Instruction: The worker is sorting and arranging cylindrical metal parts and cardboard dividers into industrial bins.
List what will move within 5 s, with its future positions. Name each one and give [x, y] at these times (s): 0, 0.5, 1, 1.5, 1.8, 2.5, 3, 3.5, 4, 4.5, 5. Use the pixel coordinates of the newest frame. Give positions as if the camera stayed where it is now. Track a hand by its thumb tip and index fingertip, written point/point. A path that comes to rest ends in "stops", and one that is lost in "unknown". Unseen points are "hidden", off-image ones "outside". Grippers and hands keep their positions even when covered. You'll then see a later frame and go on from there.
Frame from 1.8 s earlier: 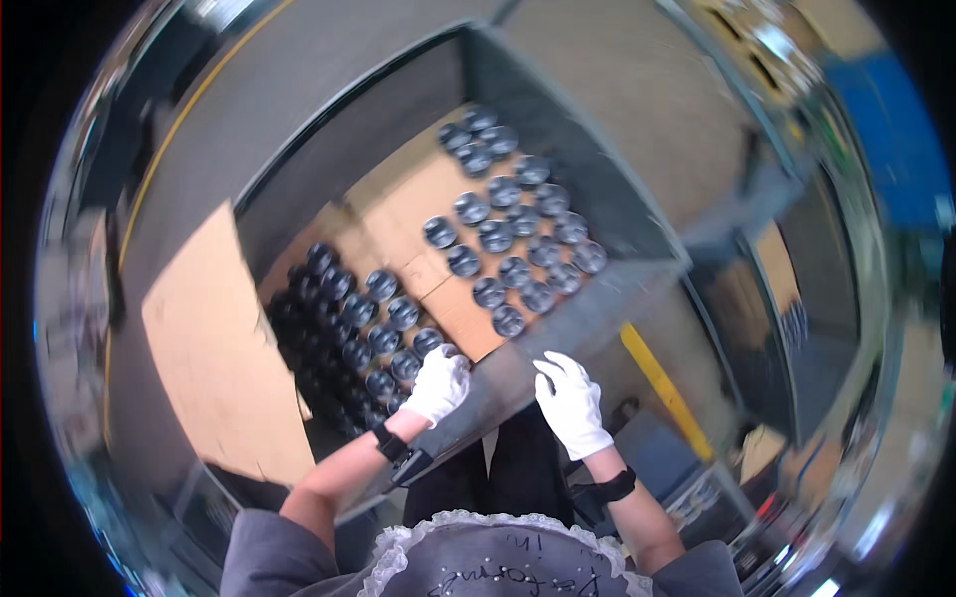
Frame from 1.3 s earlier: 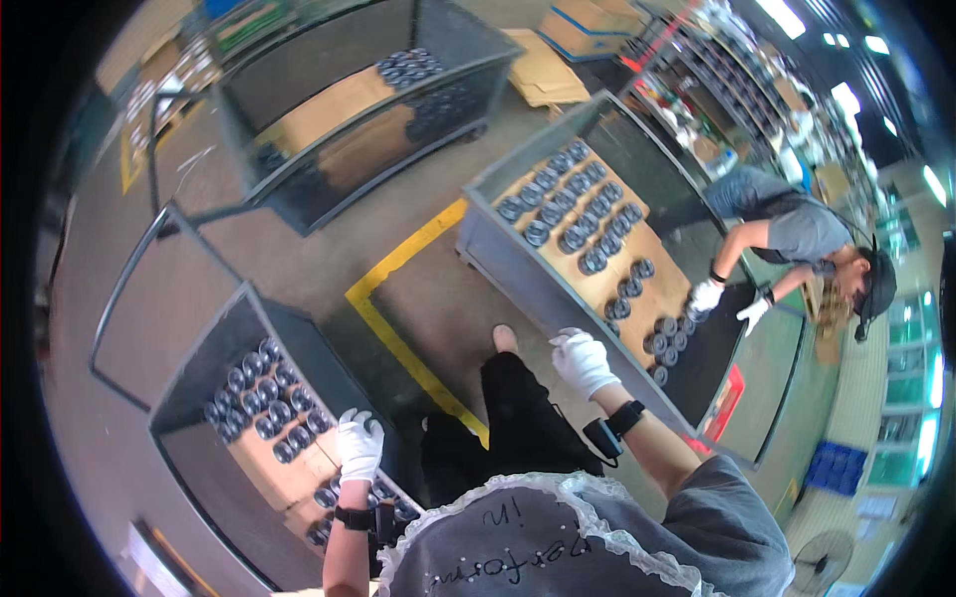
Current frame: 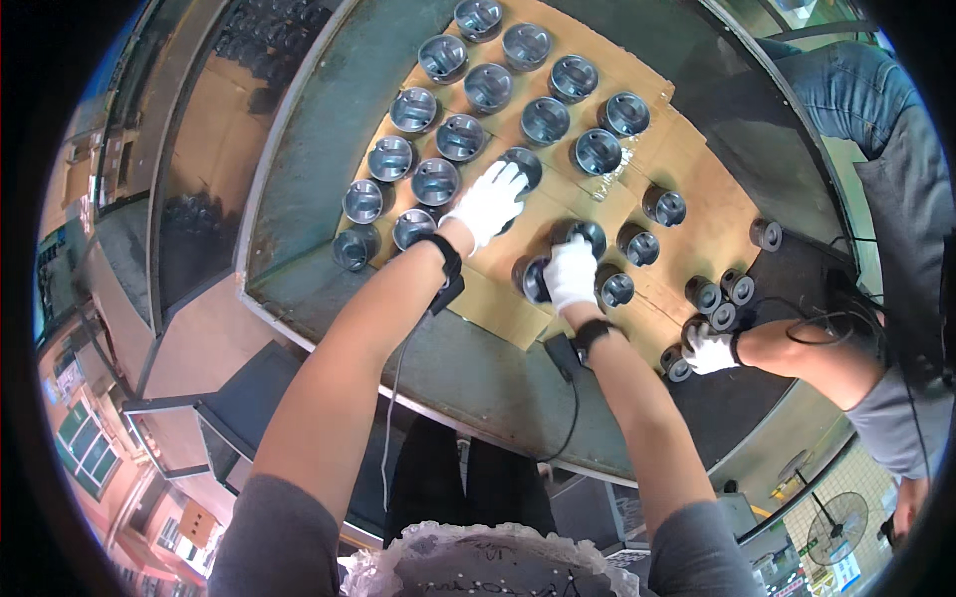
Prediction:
pair of metal pistons: [511, 182] [507, 214] [310, 509] [323, 573] [339, 561] [340, 525] [307, 498] [309, 464] [299, 470] stops
pair of metal pistons: [559, 260] [631, 395] [481, 379] [249, 503] [251, 503] [287, 449] [284, 458] stops
left hand: [511, 208]/[517, 192] [517, 215]/[520, 216] [338, 510]/[330, 491] [333, 568]/[329, 562] [346, 557]/[344, 551] [343, 530]/[343, 525] [312, 493]/[312, 490] [312, 461]/[313, 460] [293, 452]/[290, 453] [289, 431]/[292, 431] [291, 448]/[292, 445]
right hand: [559, 256]/[561, 255] [635, 401]/[637, 402] [487, 396]/[492, 378] [246, 506]/[243, 499] [249, 502]/[249, 498] [287, 451]/[288, 450] [227, 473]/[224, 478] [212, 433]/[201, 425] stops

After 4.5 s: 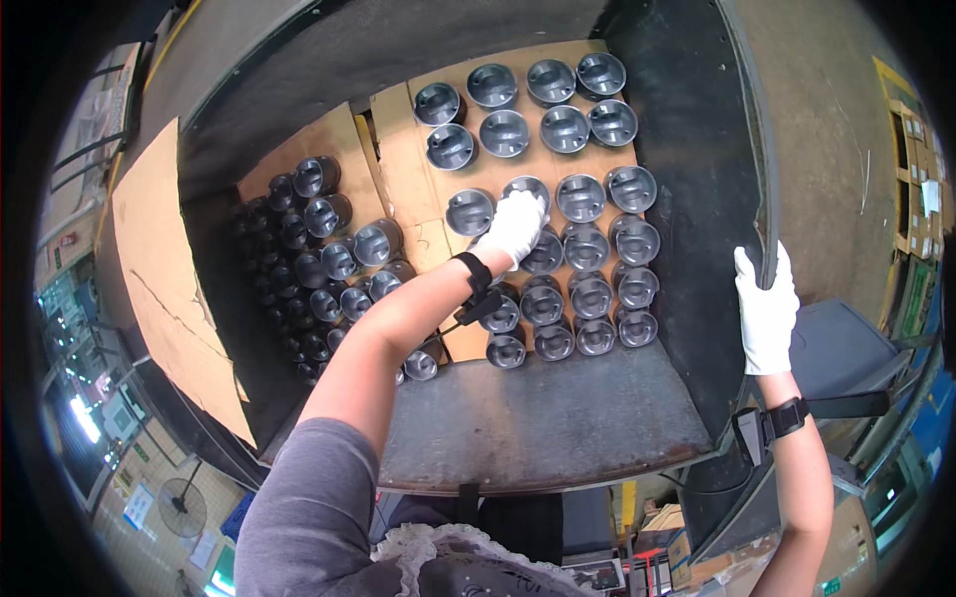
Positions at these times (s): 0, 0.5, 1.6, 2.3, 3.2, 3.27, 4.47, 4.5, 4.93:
left hand: [540, 218]/[535, 210] [505, 148]/[507, 143] [470, 336]/[466, 333] [355, 384]/[354, 366] [424, 430]/[413, 415] [402, 405]/[391, 388] [533, 155]/[537, 143] [534, 155]/[537, 144] [494, 275]/[492, 262]
right hand: [742, 257]/[772, 239] [739, 255]/[768, 236] [747, 258]/[789, 247] [547, 537]/[556, 539] [535, 559]/[554, 556] [554, 557]/[576, 556] [626, 433]/[638, 413] [626, 433]/[638, 413] [639, 424]/[646, 406]

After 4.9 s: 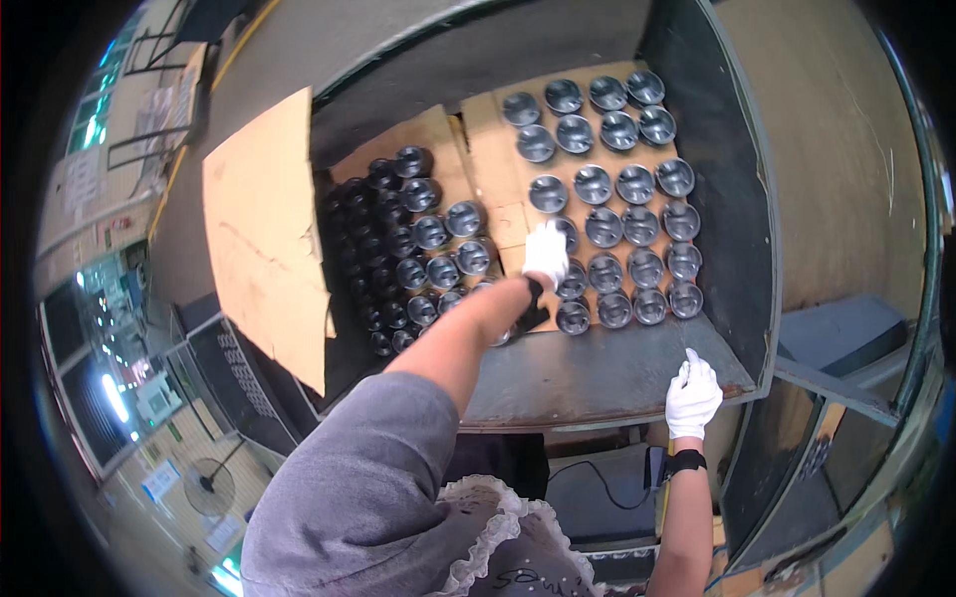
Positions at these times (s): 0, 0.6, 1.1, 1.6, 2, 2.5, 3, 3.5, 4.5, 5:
pair of metal pistons: hidden hidden [634, 506] [634, 506] [636, 504] [634, 486] [613, 545] [526, 581] [399, 341] [435, 320]
pair of metal pistons: hidden hidden [603, 513] [603, 513] [604, 504] [596, 486] [536, 542] [541, 586] [534, 303] [537, 304]
thin metal rod: hidden hidden hidden hidden hidden hidden hidden [495, 550] [325, 373] [361, 354]
left hand: [570, 253]/[568, 244] [457, 331]/[445, 325] [592, 493]/[607, 488] [610, 526]/[615, 520] [633, 503]/[632, 499] [629, 484]/[633, 482] [608, 544]/[626, 536] [516, 581]/[531, 568] [394, 348]/[394, 321] [431, 330]/[431, 305]
right hand: [691, 373]/[697, 357] [595, 472]/[610, 461] [488, 551]/[494, 555] [537, 546]/[544, 548] [604, 502]/[610, 499] [597, 484]/[597, 483] [538, 544]/[541, 540] [539, 594]/[546, 590] [524, 303]/[532, 298] [533, 308]/[537, 296]

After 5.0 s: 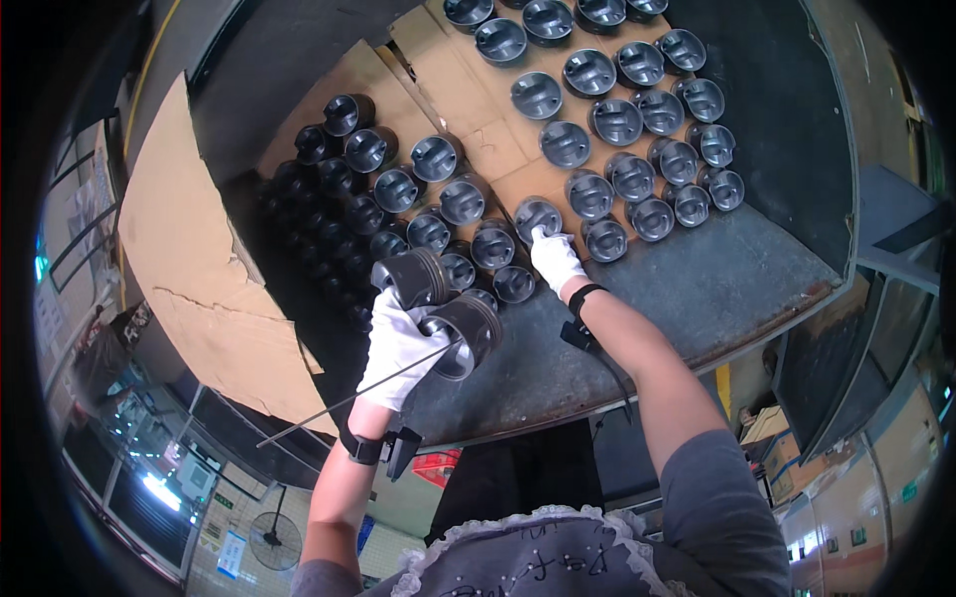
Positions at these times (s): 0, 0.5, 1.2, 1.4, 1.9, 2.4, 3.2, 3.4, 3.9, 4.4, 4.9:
pair of metal pistons: [439, 306] [476, 264] [470, 178] [482, 151] [487, 144] [453, 174] stops
pair of metal pistons: [687, 454] [687, 454] [687, 454] [687, 454] [687, 454] [687, 454] [687, 454] [687, 454] [687, 454] [687, 454] [678, 436]
thin metal rod: [358, 393] [400, 332] [699, 304] [802, 291] [738, 464] [639, 531] hidden hidden hidden hidden hidden
left hand: [439, 321]/[425, 286] [475, 274]/[456, 247] [482, 183]/[471, 169] [495, 154]/[483, 144] [522, 157]/[523, 151] [579, 346]/[584, 333] [632, 481]/[637, 473] [638, 484]/[643, 475] [670, 515]/[673, 510] [707, 440]/[708, 437] [700, 428]/[704, 429]
right hand: [543, 242]/[543, 227] [549, 238]/[549, 229] [640, 154]/[632, 131] [838, 322]/[830, 299] [775, 507]/[772, 496] [640, 549]/[639, 536] [523, 510]/[525, 506] [502, 499]/[512, 491] [589, 511]/[596, 503] [680, 459]/[688, 453] [683, 433]/[680, 430]

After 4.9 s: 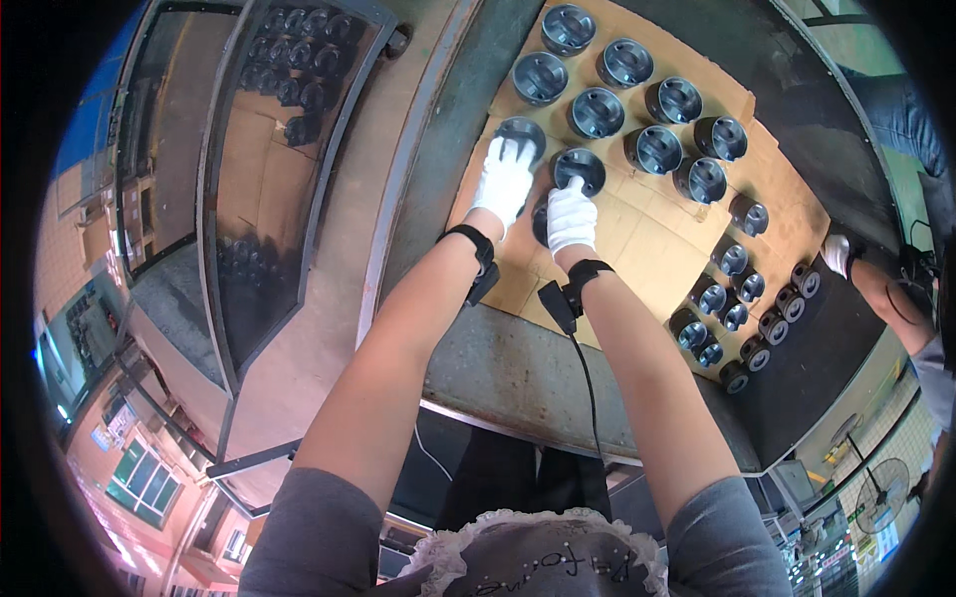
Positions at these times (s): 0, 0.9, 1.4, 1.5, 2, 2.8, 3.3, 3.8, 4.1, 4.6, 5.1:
pair of metal pistons: [512, 161] [459, 548] [465, 576] [461, 566] [431, 507] [432, 492] [439, 507] stops
pair of metal pistons: [566, 194] [688, 480] [465, 542] [439, 550] [372, 536] [413, 475] [421, 484] stops
small cardboard sheet: [522, 569] [522, 569] [522, 569] [522, 569] [522, 569] [522, 569] [522, 569] [522, 569] [522, 569] [520, 566] [543, 574]
left hand: [518, 174]/[521, 148] [467, 540]/[463, 533] [470, 572]/[472, 571] [464, 564]/[466, 562] [429, 502]/[430, 500] [431, 488]/[429, 488] [434, 494]/[434, 493] [496, 562]/[494, 562] [551, 558]/[560, 555] [543, 579]/[540, 569] [567, 592]/[564, 582]
right hand: [552, 196]/[557, 191] [687, 501]/[686, 480] [474, 552]/[459, 546] [445, 559]/[433, 553] [374, 542]/[374, 540] [413, 483]/[413, 477] [421, 491]/[422, 490] [456, 529]/[446, 520] [479, 547]/[473, 535] [455, 549]/[465, 536] [484, 558]/[484, 545]

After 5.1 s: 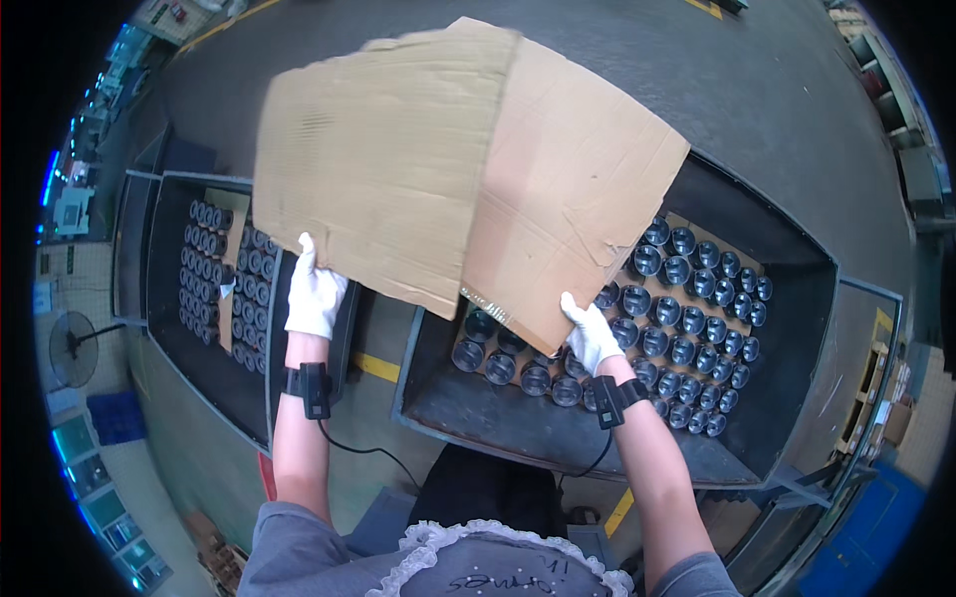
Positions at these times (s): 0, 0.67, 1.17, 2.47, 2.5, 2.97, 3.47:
small cardboard sheet: [381, 167] [464, 223] [765, 429] outside outside outside outside
large cardboard sheet: [560, 179] [561, 206] [810, 434] outside outside outside outside
left hand: [304, 236]/[328, 224] [396, 237]/[412, 231] [696, 466]/[688, 449] outside outside outside outside
right hand: [565, 297]/[563, 285] [569, 367]/[549, 347] [670, 596]/[666, 570] outside outside outside outside

